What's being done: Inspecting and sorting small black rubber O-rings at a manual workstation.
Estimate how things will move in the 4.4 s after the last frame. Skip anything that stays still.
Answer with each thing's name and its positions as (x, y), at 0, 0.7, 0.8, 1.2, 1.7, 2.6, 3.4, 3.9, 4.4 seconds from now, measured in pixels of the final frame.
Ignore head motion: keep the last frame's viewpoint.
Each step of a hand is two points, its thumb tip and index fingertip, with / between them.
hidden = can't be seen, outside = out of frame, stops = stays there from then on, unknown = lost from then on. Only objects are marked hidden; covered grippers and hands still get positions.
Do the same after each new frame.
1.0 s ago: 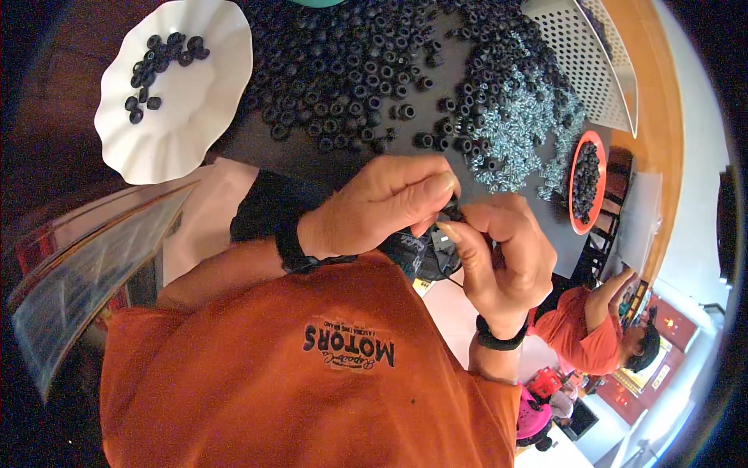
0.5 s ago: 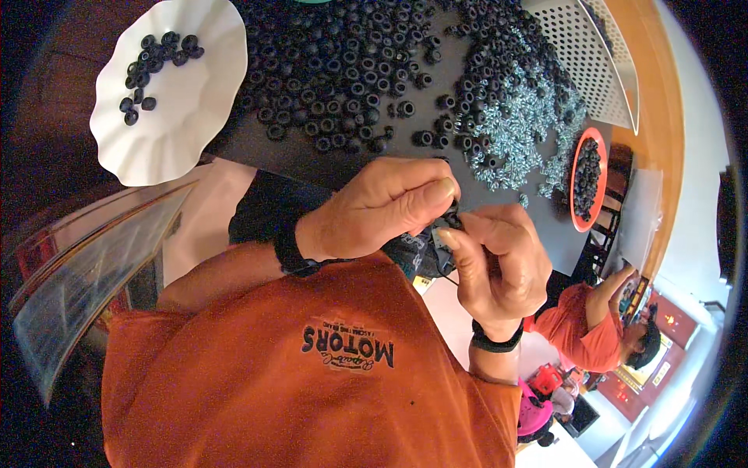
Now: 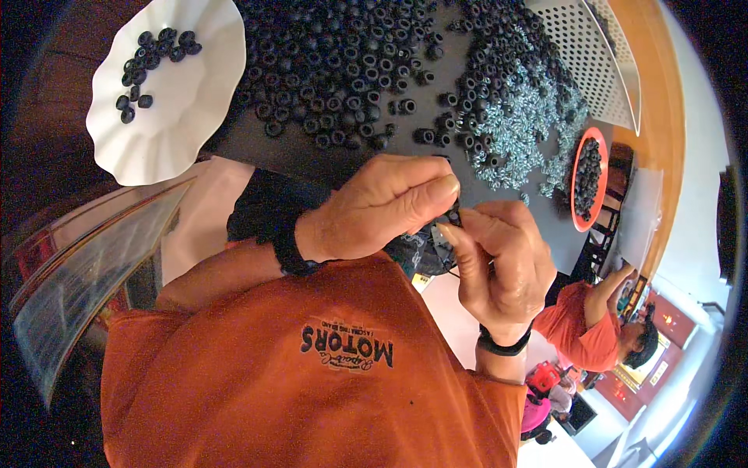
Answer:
small black rubber ring: (453, 215) (450, 215) (451, 216) hidden hidden (453, 208) (446, 204) (445, 193) (449, 203)
left hand: (450, 191)/(444, 212) (452, 191)/(441, 220) (451, 192)/(442, 218) (449, 203)/(469, 195) (451, 192)/(438, 217) (446, 178)/(443, 206) (449, 169)/(435, 207) (439, 158)/(434, 197) (448, 179)/(429, 215)
right hand: (440, 230)/(468, 221) (441, 227)/(454, 181) (440, 229)/(452, 187) (443, 229)/(447, 191) (436, 217)/(440, 188) (442, 229)/(457, 186) (430, 213)/(455, 200) (431, 212)/(442, 196) (439, 215)/(458, 181)

